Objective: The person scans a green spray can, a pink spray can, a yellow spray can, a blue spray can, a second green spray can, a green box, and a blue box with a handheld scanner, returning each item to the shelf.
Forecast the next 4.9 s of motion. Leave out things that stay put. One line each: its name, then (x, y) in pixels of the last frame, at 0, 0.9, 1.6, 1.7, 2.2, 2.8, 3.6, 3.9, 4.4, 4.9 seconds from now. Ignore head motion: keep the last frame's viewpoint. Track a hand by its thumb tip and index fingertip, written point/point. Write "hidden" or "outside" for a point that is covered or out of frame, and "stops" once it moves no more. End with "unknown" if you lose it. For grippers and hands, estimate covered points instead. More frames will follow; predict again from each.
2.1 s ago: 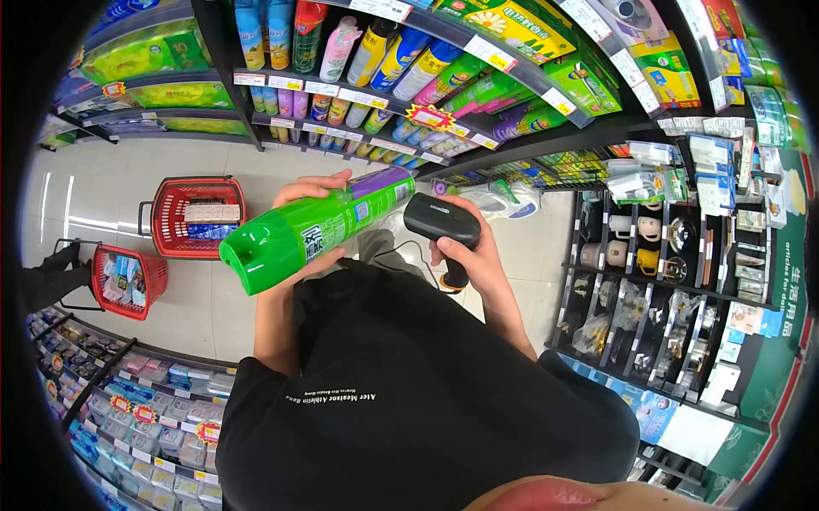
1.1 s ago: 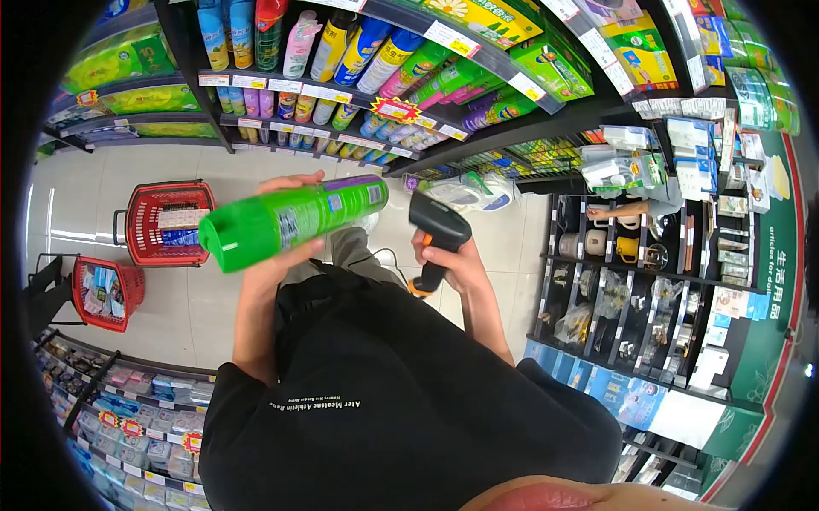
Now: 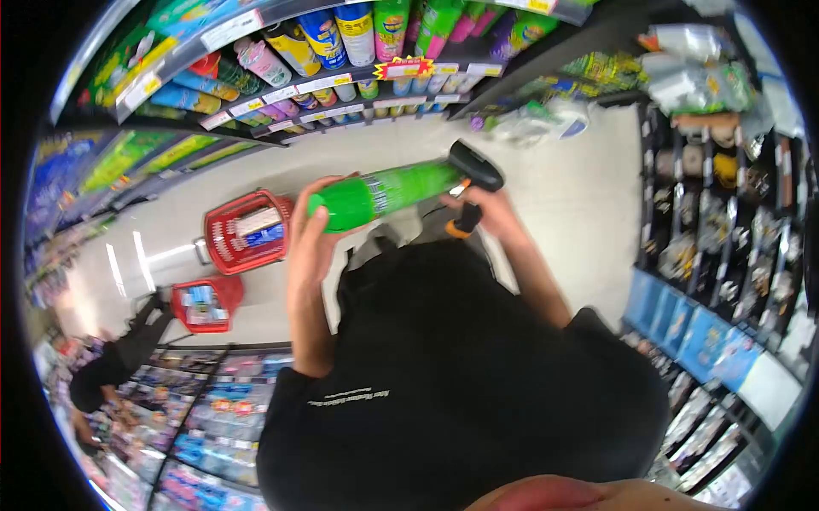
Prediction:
black handheld barcode scanner: (475, 172) (515, 73) (529, 67) (529, 68) (547, 82) (558, 94) (565, 86) (562, 93) (563, 96) (536, 111)
green and purple spray can: (386, 193) (463, 69) (476, 50) (484, 38) (483, 29) hidden hidden (488, 31) stops
green and purple spray can: (522, 34) (522, 34) hidden hidden hidden hidden (519, 45) (518, 74) (490, 101) (399, 130)
left hand: (323, 206)/(335, 179) (478, 61)/(467, 53) (492, 28)/(509, 34) (506, 14)/(520, 24) outside/(510, 13) (550, 21)/(542, 59) (537, 38)/(521, 49) (531, 67)/(530, 84) (490, 134)/(473, 97) (413, 147)/(309, 100)
right hand: (462, 194)/(456, 171) (510, 84)/(505, 70) (524, 79)/(518, 62) (523, 79)/(518, 61) (539, 94)/(536, 72) (552, 104)/(547, 83) (558, 95)/(557, 78) (556, 103)/(553, 86) (553, 101)/(547, 87) (523, 132)/(496, 92)

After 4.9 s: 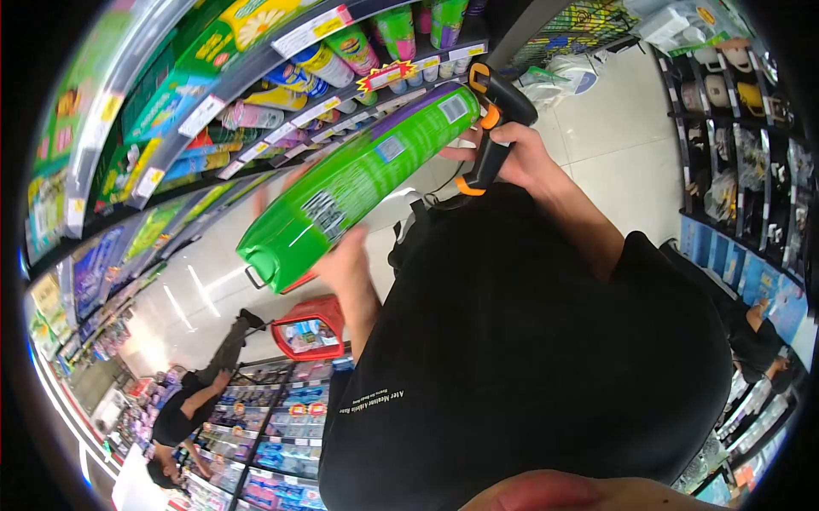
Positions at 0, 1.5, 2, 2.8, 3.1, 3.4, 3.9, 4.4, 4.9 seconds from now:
black handheld barcode scanner: (503, 105) (415, 265) (417, 268) (432, 200) (461, 153) (494, 119) (537, 55) (517, 56) (533, 34)
green and purple spray can: (362, 176) (328, 298) (332, 306) (343, 253) (364, 201) (405, 170) (466, 102) (486, 47) (480, 41)
left hand: (366, 204)/(273, 184) (353, 301)/(302, 284) (357, 311)/(305, 298) (367, 259)/(325, 229) (303, 235)/(324, 199) (345, 205)/(353, 173) (469, 138)/(453, 99) (503, 59)/(482, 38) (526, 51)/(486, 10)
right hand: (493, 133)/(458, 95) (415, 277)/(408, 257) (419, 286)/(413, 258) (429, 233)/(404, 191) (455, 183)/(438, 153) (484, 141)/(475, 112) (521, 69)/(514, 47) (517, 76)/(507, 50) (527, 53)/(519, 35)

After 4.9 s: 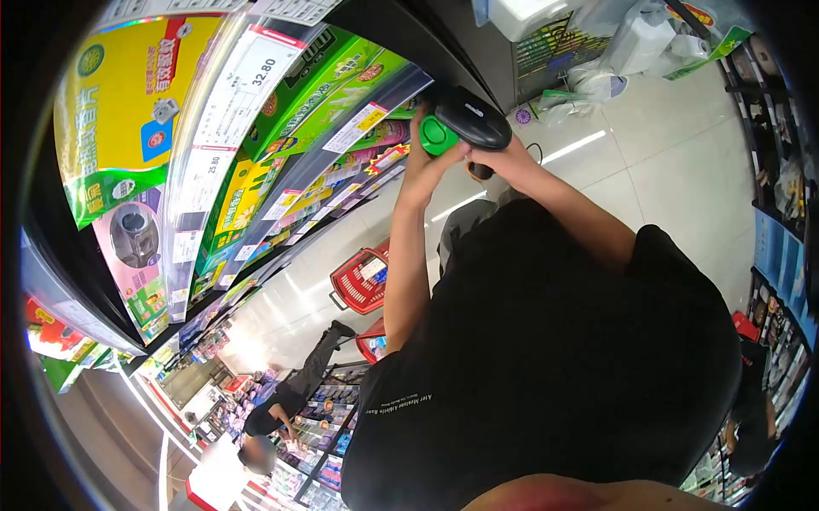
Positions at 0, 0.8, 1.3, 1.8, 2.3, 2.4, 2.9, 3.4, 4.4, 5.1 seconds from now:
black handheld barcode scanner: (473, 121) (548, 127) (547, 133) (476, 151) (405, 196) (389, 218) (369, 261) (364, 271) (313, 294) (346, 301)
green and purple spray can: (436, 132) (424, 89) (428, 92) stops
long dark green box: hidden hidden hidden (208, 276) (208, 276) (208, 276) (206, 278) (213, 282) (315, 325) (314, 295)
left hand: (467, 150)/(422, 104) (448, 91)/(440, 110) (444, 95)/(438, 97) (440, 180)/(420, 152) (269, 290)/(254, 289) (236, 301)/(220, 303) (211, 293)/(193, 300) (211, 307)/(198, 307) (272, 343)/(266, 321) (312, 334)/(305, 305)
right hand: (467, 154)/(459, 128) (535, 155)/(529, 122) (532, 158)/(526, 130) (475, 179)/(463, 161) (404, 220)/(400, 205) (392, 239)/(387, 227) (370, 280)/(367, 263) (368, 288)/(362, 273) (311, 305)/(313, 294) (338, 316)/(338, 294)

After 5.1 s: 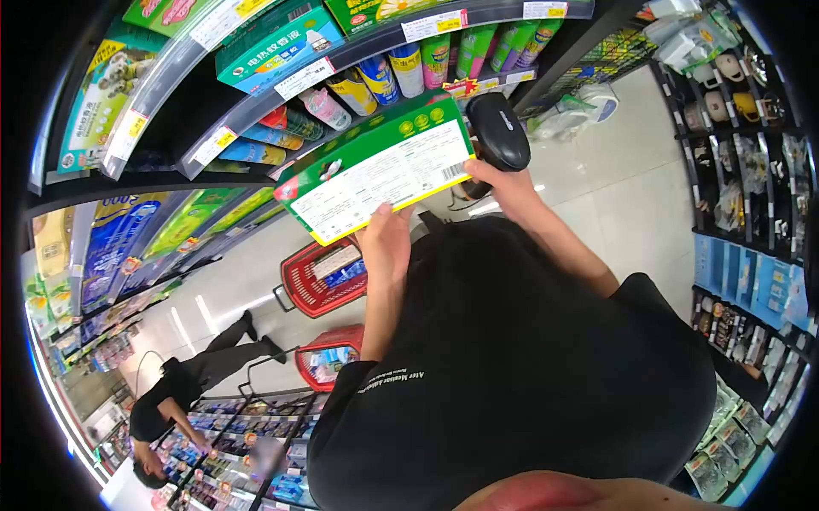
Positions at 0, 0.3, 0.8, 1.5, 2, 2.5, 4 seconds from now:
black handheld barcode scanner: (498, 133) (507, 181) (545, 206) (565, 189) (573, 170) (527, 169) (357, 149)
long dark green box: (377, 170) (370, 187) (431, 180) (449, 179) (446, 201) (481, 279) (157, 187)
left hand: (387, 205)/(369, 173) (403, 223)/(365, 190) (464, 217)/(433, 190) (482, 216)/(449, 187) (424, 227)/(422, 196) (486, 267)/(547, 244) (194, 180)/(182, 172)
right hand: (468, 159)/(468, 136) (510, 214)/(507, 146) (547, 228)/(536, 185) (569, 204)/(557, 162) (571, 194)/(562, 152) (533, 210)/(505, 181) (341, 192)/(338, 160)

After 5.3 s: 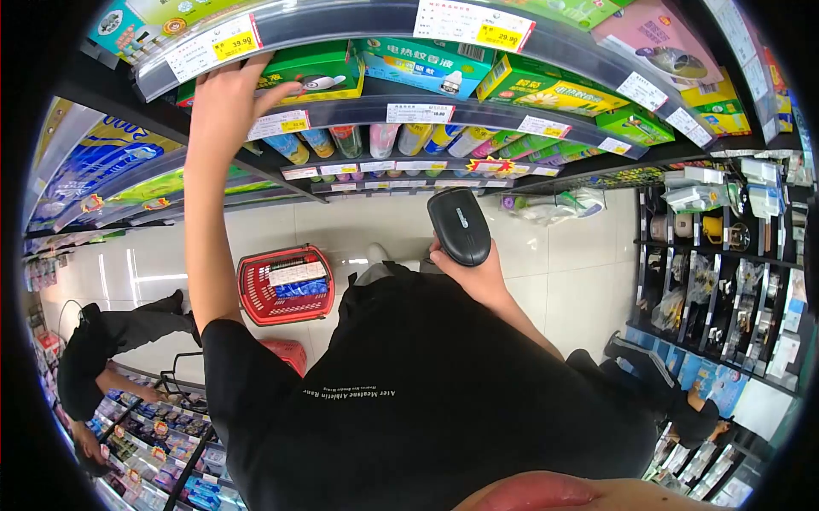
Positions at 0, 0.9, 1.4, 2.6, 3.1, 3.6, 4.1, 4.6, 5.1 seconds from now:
black handheld barcode scanner: (458, 227) (458, 242) (473, 249) (489, 274) (522, 306) (517, 330) (529, 313) (510, 306) (488, 267)
long dark green box: (284, 77) (261, 82) stops
teal blue box: (426, 68) (427, 67) (439, 70) (399, 248) (446, 288) (462, 320) (478, 345) (450, 302) (424, 128)
left hand: (289, 80)/(274, 43) (392, 61)/(378, 13) (402, 89)/(395, 41) (384, 276)/(381, 276) (423, 311)/(425, 311) (434, 336)/(437, 334) (449, 366)/(422, 324) (435, 320)/(432, 277) (389, 156)/(423, 131)
right hand: (433, 254)/(437, 248) (431, 270)/(434, 260) (444, 275)/(447, 261) (483, 300)/(492, 244) (515, 330)/(523, 284) (516, 351)/(513, 311) (512, 338)/(510, 308) (484, 336)/(504, 286) (462, 285)/(481, 257)

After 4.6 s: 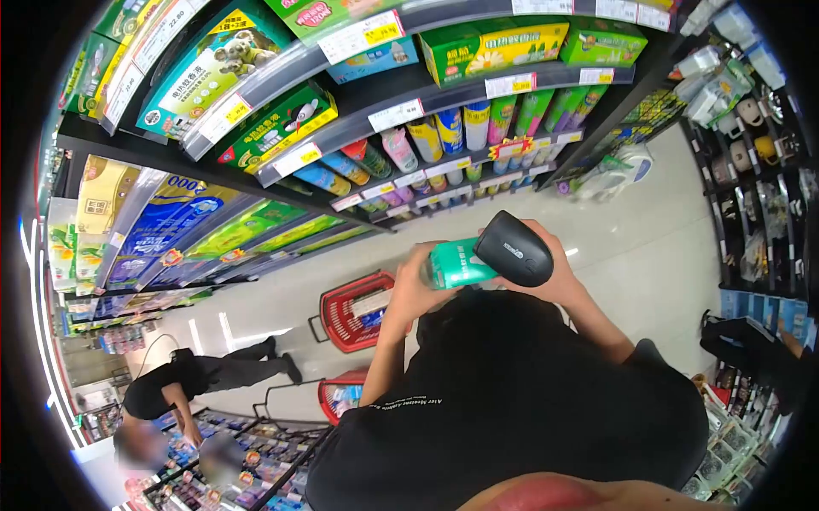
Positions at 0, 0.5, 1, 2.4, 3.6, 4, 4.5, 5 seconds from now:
black handheld barcode scanner: (514, 249) (494, 223) (485, 187) (578, 135) (527, 198) (497, 256) (476, 301) (477, 305)
teal blue box: (463, 263) (375, 118) (388, 79) stops
green and yellow daisy box: (496, 49) (496, 49) (496, 49) (534, 59) (419, 227) (402, 264) (395, 272) (398, 276)
left hand: (459, 287)/(446, 246) (370, 151)/(371, 120) (373, 104)/(355, 63) (503, 81)/(514, 46) (401, 247)/(416, 227) (391, 272)/(399, 254) (384, 280)/(395, 261) (389, 284)/(402, 265)
right hand: (495, 285)/(501, 230) (474, 246)/(487, 216) (472, 214)/(477, 184) (579, 155)/(572, 125) (536, 235)/(513, 187) (500, 292)/(490, 243) (482, 336)/(470, 286) (483, 340)/(472, 292)

